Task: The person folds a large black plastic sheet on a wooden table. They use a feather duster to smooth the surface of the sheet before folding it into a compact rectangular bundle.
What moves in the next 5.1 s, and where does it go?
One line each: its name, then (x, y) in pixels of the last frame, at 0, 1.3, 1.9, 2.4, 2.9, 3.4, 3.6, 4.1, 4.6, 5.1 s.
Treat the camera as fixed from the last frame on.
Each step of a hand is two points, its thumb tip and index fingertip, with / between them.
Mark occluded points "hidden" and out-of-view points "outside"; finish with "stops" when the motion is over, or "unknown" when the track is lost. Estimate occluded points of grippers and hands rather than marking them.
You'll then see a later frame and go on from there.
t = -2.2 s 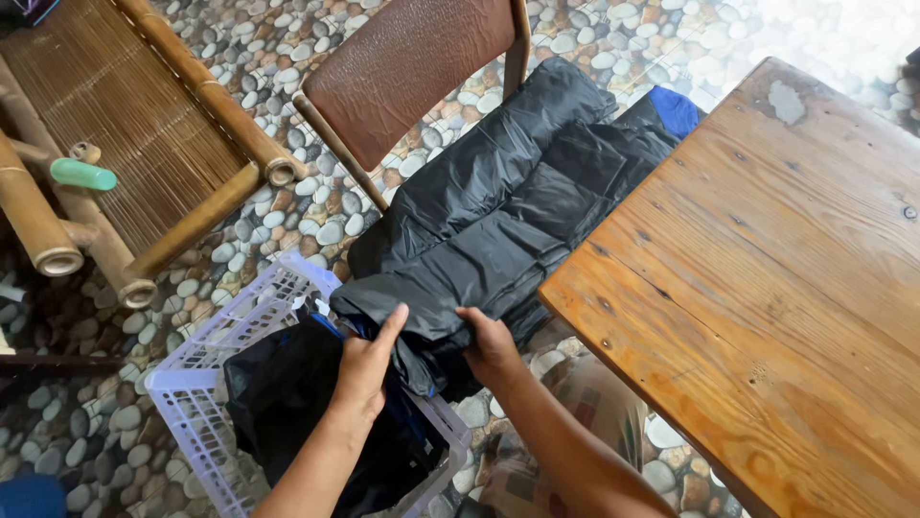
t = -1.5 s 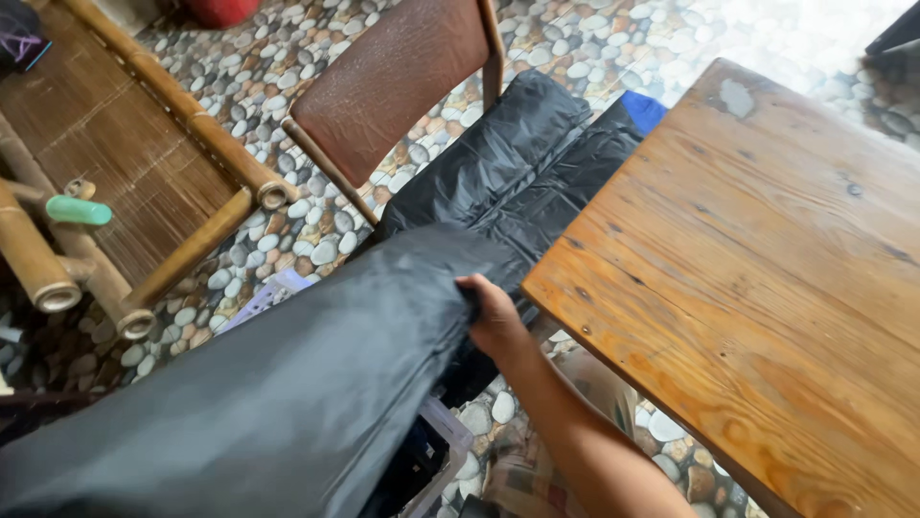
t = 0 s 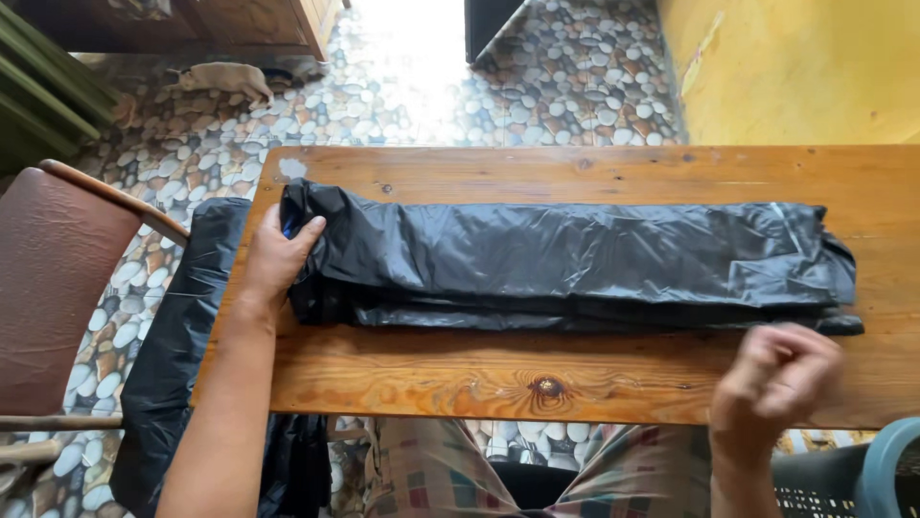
black plastic sheet: (568, 263) (568, 239) (570, 233) (552, 229) (579, 231) (569, 235) (583, 236) (580, 231) (572, 229) (562, 224)
feather duster with orange handle: hidden hidden hidden outside outside (604, 229) (456, 259) (467, 273) (887, 218) outside
left hand: (322, 219)/(308, 207) (405, 163)/(400, 152) (421, 190)/(402, 165) (439, 227)/(416, 182) (440, 227)/(405, 173) (416, 197)/(387, 169) (403, 191)/(375, 162) (409, 222)/(385, 177) (447, 210)/(437, 170) (648, 259)/(661, 222)
right hand: (758, 332)/(768, 337) (652, 171)/(679, 128) (651, 196)/(663, 175) (684, 178)/(689, 161) outside (630, 318)/(632, 289) (542, 347)/(531, 296) (562, 368)/(554, 316) (834, 324)/(842, 314) (876, 346)/(874, 333)

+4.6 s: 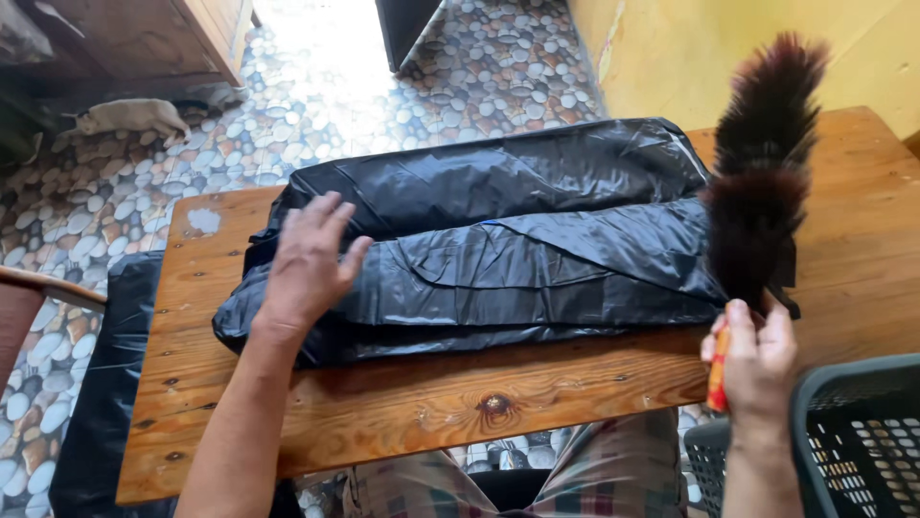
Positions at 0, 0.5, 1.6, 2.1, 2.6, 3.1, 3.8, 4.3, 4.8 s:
black plastic sheet: (496, 245) (488, 239) (500, 255) (514, 241) (499, 241) (481, 250) (499, 243) (484, 251) (509, 245)
feather duster with orange handle: (756, 209) (859, 232) (593, 265) (500, 279) (744, 229) (547, 268) (657, 244) (516, 248) (501, 268)
left hand: (369, 243)/(353, 204) (572, 262)/(579, 225) (535, 237)/(523, 208) (462, 299)/(446, 246) (449, 230)/(446, 239) (447, 211)/(443, 206) (395, 257)/(358, 203) (355, 269)/(318, 222) (358, 277)/(319, 229)
right hand: (736, 302)/(742, 291) (772, 318)/(771, 305) (652, 369)/(650, 317) (594, 375)/(585, 328) (707, 333)/(708, 312) (613, 405)/(606, 350) (634, 338)/(642, 312) (554, 330)/(549, 311) (577, 358)/(570, 335)

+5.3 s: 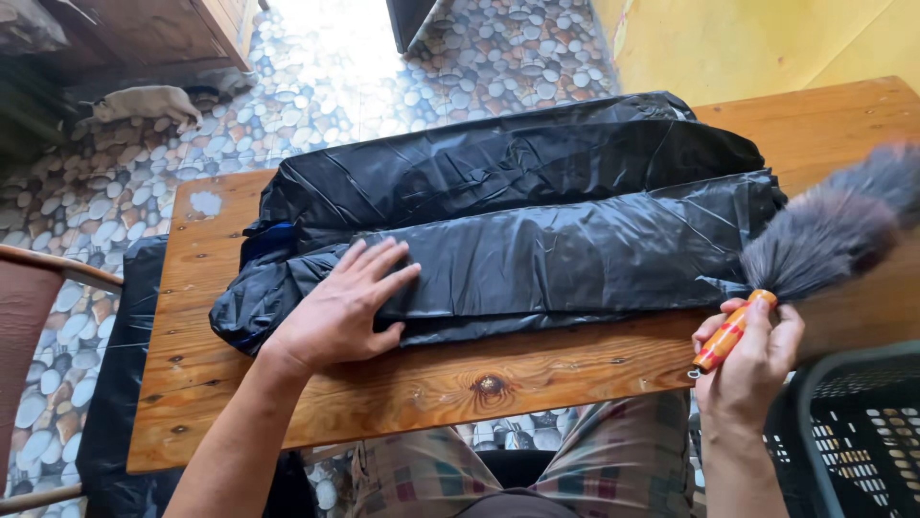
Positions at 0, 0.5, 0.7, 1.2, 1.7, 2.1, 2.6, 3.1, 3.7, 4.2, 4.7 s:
black plastic sheet: (496, 230) (501, 230) (497, 234) (487, 228) (496, 212) (495, 213) (485, 210) (518, 235) (513, 236) (520, 249) (512, 244)
feather duster with orange handle: (819, 242) (830, 237) (848, 236) (546, 228) (591, 232) (718, 218) (711, 174) (588, 232) (826, 238) (874, 279) (719, 233)
left hand: (398, 328)/(418, 265) (410, 251)/(412, 228) (409, 206)/(400, 185) (399, 170)/(381, 163) (387, 171)/(384, 137) (399, 190)/(384, 158) (401, 201)/(384, 166) (369, 246)/(337, 195) (363, 253)/(333, 201) (388, 285)/(371, 268) (418, 323)/(405, 283)
right hand: (768, 302)/(770, 299) (767, 310)/(771, 304) (779, 318)/(784, 310) (622, 391)/(624, 334) (638, 355)/(641, 305) (692, 312)/(702, 279) (634, 339)/(650, 307) (576, 369)/(581, 318) (765, 323)/(768, 315) (825, 384)/(854, 345) (696, 382)/(714, 339)

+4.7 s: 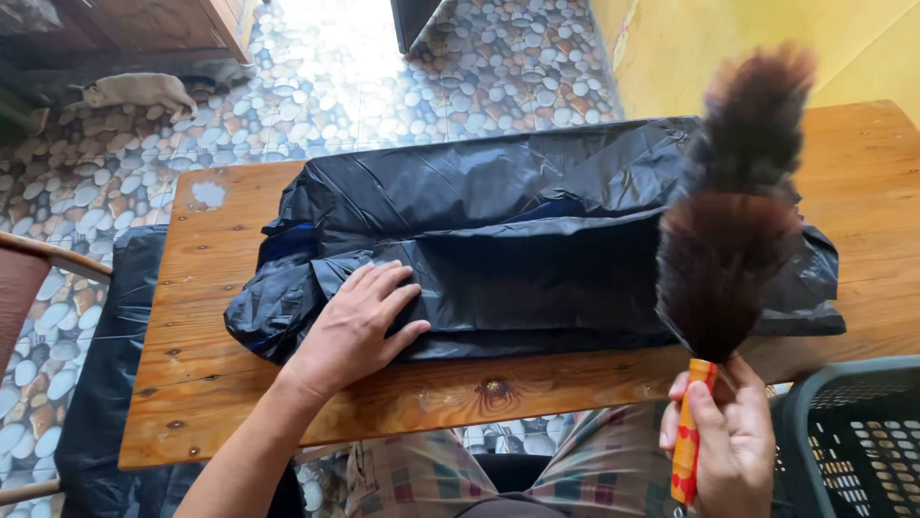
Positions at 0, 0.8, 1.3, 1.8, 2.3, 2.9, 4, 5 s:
black plastic sheet: (525, 248) (516, 249) (529, 249) (534, 247) (530, 243) (512, 259) (558, 247) (510, 271)
feather duster with orange handle: (730, 245) (525, 294) (373, 330) (473, 296) (873, 248) outside (568, 273) (310, 377)
left hand: (427, 323)/(415, 283) (393, 313)/(351, 251) (370, 325)/(340, 270) (375, 323)/(344, 268) (458, 233)/(442, 198) (599, 187)/(595, 166) (394, 323)/(359, 265) (336, 342)/(298, 289)
right hand: (704, 390)/(722, 348) (557, 427)/(550, 385) (500, 426)/(490, 377) (545, 414)/(536, 368) (749, 321)/(758, 309) (774, 331)/(782, 315) (582, 392)/(577, 339) (468, 449)/(447, 402)

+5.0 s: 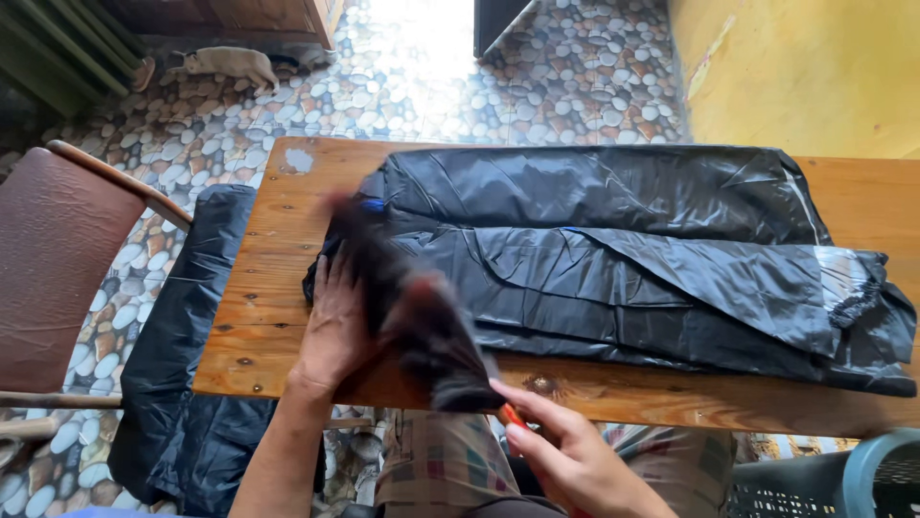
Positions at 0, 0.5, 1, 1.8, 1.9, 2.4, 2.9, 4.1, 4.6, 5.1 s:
black plastic sheet: (589, 262) (606, 253) (606, 253) (601, 249) (599, 244) (586, 247) (603, 243) (601, 244) (611, 238) (603, 237)
feather duster with orange handle: (417, 314) (691, 286) (917, 294) outside outside outside outside outside outside outside
left hand: (395, 311)/(371, 254) (393, 286)/(356, 243) (425, 303)/(404, 254) (427, 333)/(456, 286) (428, 324)/(458, 285) (416, 302)/(449, 276) (426, 216)/(416, 192) (432, 226)/(410, 185) (386, 209)/(380, 181) (371, 201)/(354, 179)
right hand: (514, 429)/(497, 382) (639, 388)/(651, 356) (857, 336)/(848, 340) (903, 287)/outside (793, 336)/(840, 252) (788, 358)/(748, 308) (807, 237)/(801, 203) (750, 223)/(767, 199) unknown

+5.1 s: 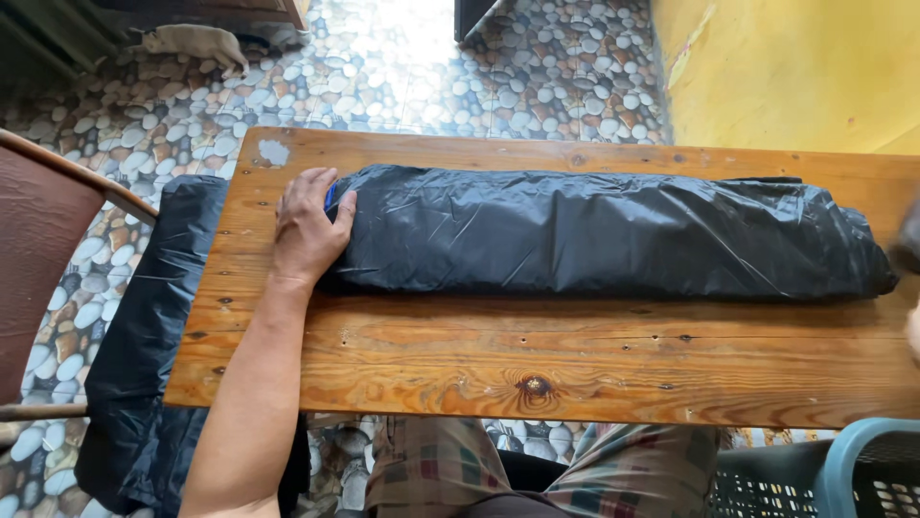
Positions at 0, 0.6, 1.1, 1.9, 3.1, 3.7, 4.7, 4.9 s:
black plastic sheet: (597, 235) (593, 230) (588, 232) (609, 231) (617, 237) (580, 237) (584, 260) (586, 262)
feather duster with orange handle: (908, 245) (371, 296) (497, 271) (667, 259) (622, 289) outside outside outside
left hand: (354, 196)/(335, 172) (331, 198)/(327, 193) (332, 184)/(316, 164) (369, 206)/(357, 180) (478, 232)/(474, 192) (556, 200)/(527, 160) (579, 228)/(534, 213) (575, 224)/(538, 217)
right hand: (872, 285)/(881, 282) (480, 412)/(472, 343) (537, 413)/(530, 351) (654, 385)/(652, 343) (631, 402)/(621, 351) (781, 350)/(777, 331) (761, 362)/(754, 340) (761, 364)/(755, 340)

